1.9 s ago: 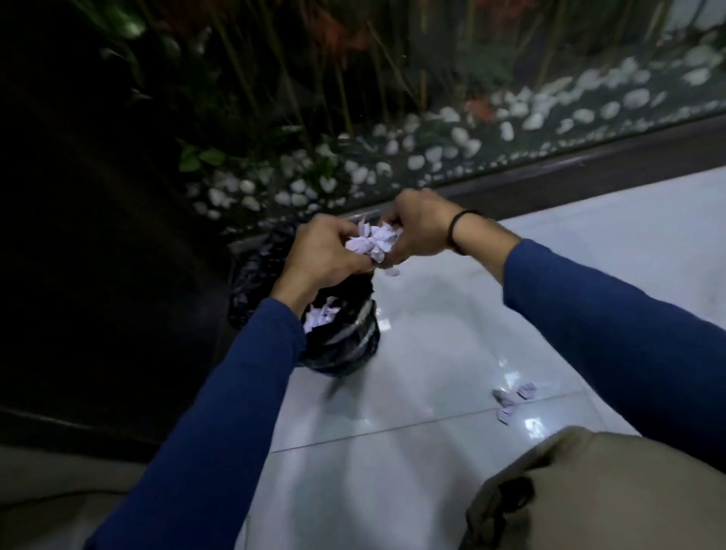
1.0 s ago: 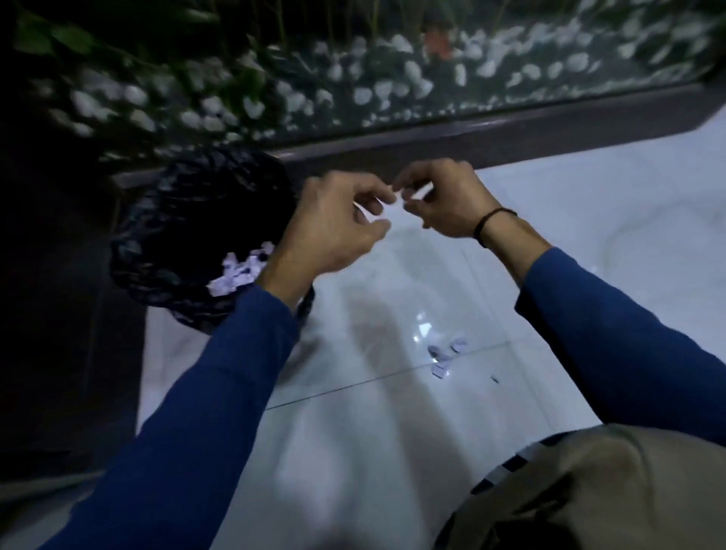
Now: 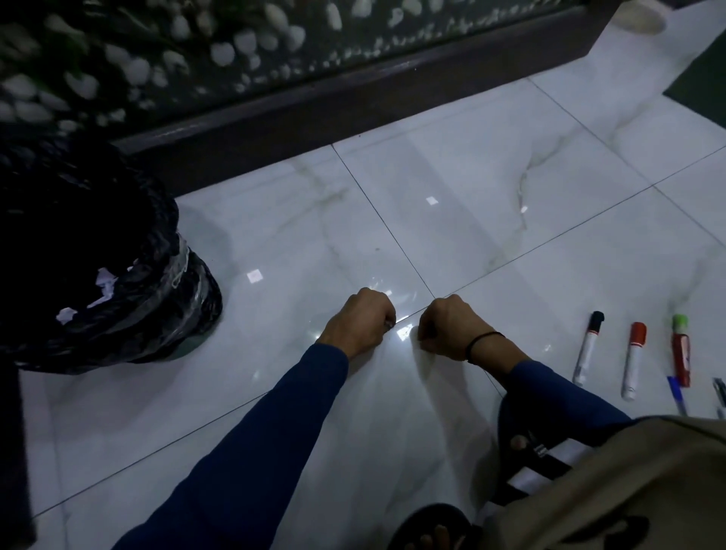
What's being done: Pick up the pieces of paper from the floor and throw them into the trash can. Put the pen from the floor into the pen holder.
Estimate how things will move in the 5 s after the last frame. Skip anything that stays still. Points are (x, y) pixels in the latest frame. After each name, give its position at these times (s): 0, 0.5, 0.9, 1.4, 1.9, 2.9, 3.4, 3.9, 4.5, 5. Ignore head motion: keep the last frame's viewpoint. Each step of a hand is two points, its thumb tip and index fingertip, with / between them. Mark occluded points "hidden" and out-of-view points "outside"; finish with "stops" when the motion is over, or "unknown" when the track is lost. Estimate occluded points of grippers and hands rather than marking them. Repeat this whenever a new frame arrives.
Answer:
few small white paper scraps: (388, 321) (335, 286) (40, 220) hidden hidden hidden hidden hidden hidden hidden
left hand: (378, 325)/(387, 329) (331, 285)/(342, 278) (48, 224)/(50, 210) (52, 241)/(53, 229) (306, 138)/(308, 132) unknown
right hand: (429, 340)/(428, 343) (371, 285)/(371, 287) (75, 207)/(84, 200) (93, 225)/(95, 215) (330, 156)/(333, 149) unknown

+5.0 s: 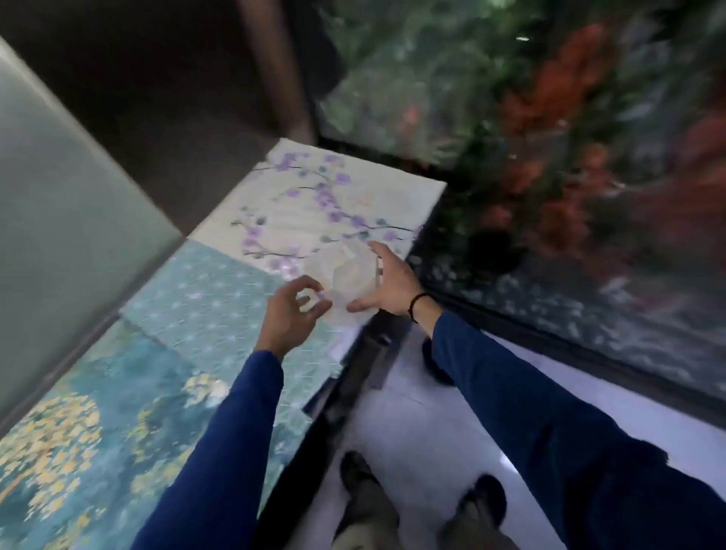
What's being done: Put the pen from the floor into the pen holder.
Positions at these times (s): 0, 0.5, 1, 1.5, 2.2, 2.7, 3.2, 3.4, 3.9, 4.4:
white faceted pen holder: (341, 279) (597, 403) (568, 472) (541, 472) (543, 479) stops
white marker with black cap: outside outside outside outside outside (591, 544) (579, 469) (563, 478) stops
white marker with red cap: outside outside outside outside outside outside (582, 489) (570, 483) (562, 478) (555, 474)
left hand: (330, 304)/(322, 294) (574, 423)/(577, 382) (543, 478)/(557, 454) (528, 478)/(535, 456) outside/(578, 548) outside/(575, 546) (568, 481)/(572, 476) (563, 478)/(571, 473) (585, 516)/(589, 517) outside
right hand: (346, 309)/(370, 245) (581, 435)/(618, 404) (551, 485)/(589, 482) (522, 483)/(553, 478) outside outside (567, 490)/(575, 490) (563, 483)/(566, 484) outside outside

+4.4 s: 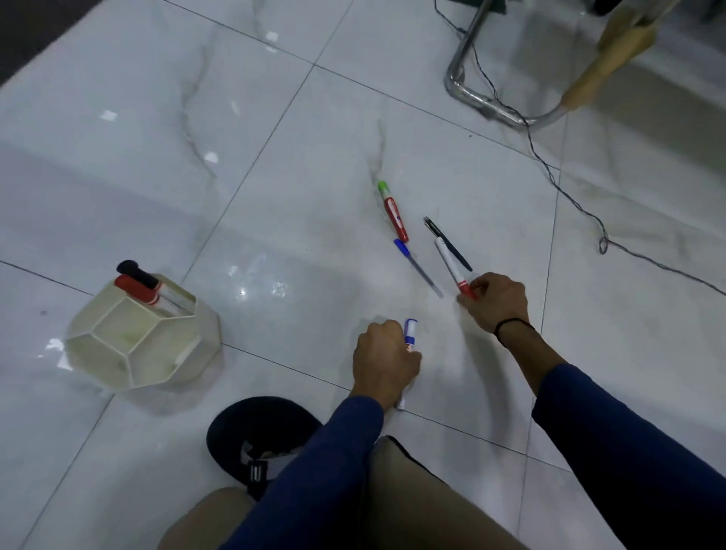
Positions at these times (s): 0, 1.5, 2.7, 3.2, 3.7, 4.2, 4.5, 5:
white marker with red cap: (455, 269) (144, 339) (190, 321) stops
white marker with blue cap: (407, 354) (121, 350) (137, 352) stops
blue ballpoint pen: (417, 266) (417, 266) (364, 263) outside (115, 371) stops
slim black pen: (448, 244) (448, 244) (417, 229) (111, 226) (140, 319) stops
red correction pen with green cap: (392, 211) (392, 211) (392, 211) (392, 211) (392, 211) (390, 205) (369, 209) outside
left hand: (417, 349)/(398, 345) (122, 347)/(66, 334) (364, 256)/(362, 268) outside (7, 342)/outside (350, 216)/(351, 216) (345, 225)/(336, 222) outside
right hand: (458, 295)/(471, 290) (130, 343)/(129, 302) (421, 247)/(420, 241) (91, 261)/(85, 233) (113, 295)/(109, 274) (392, 223)/(407, 204) (379, 225)/(381, 219) (132, 301)/(142, 229)

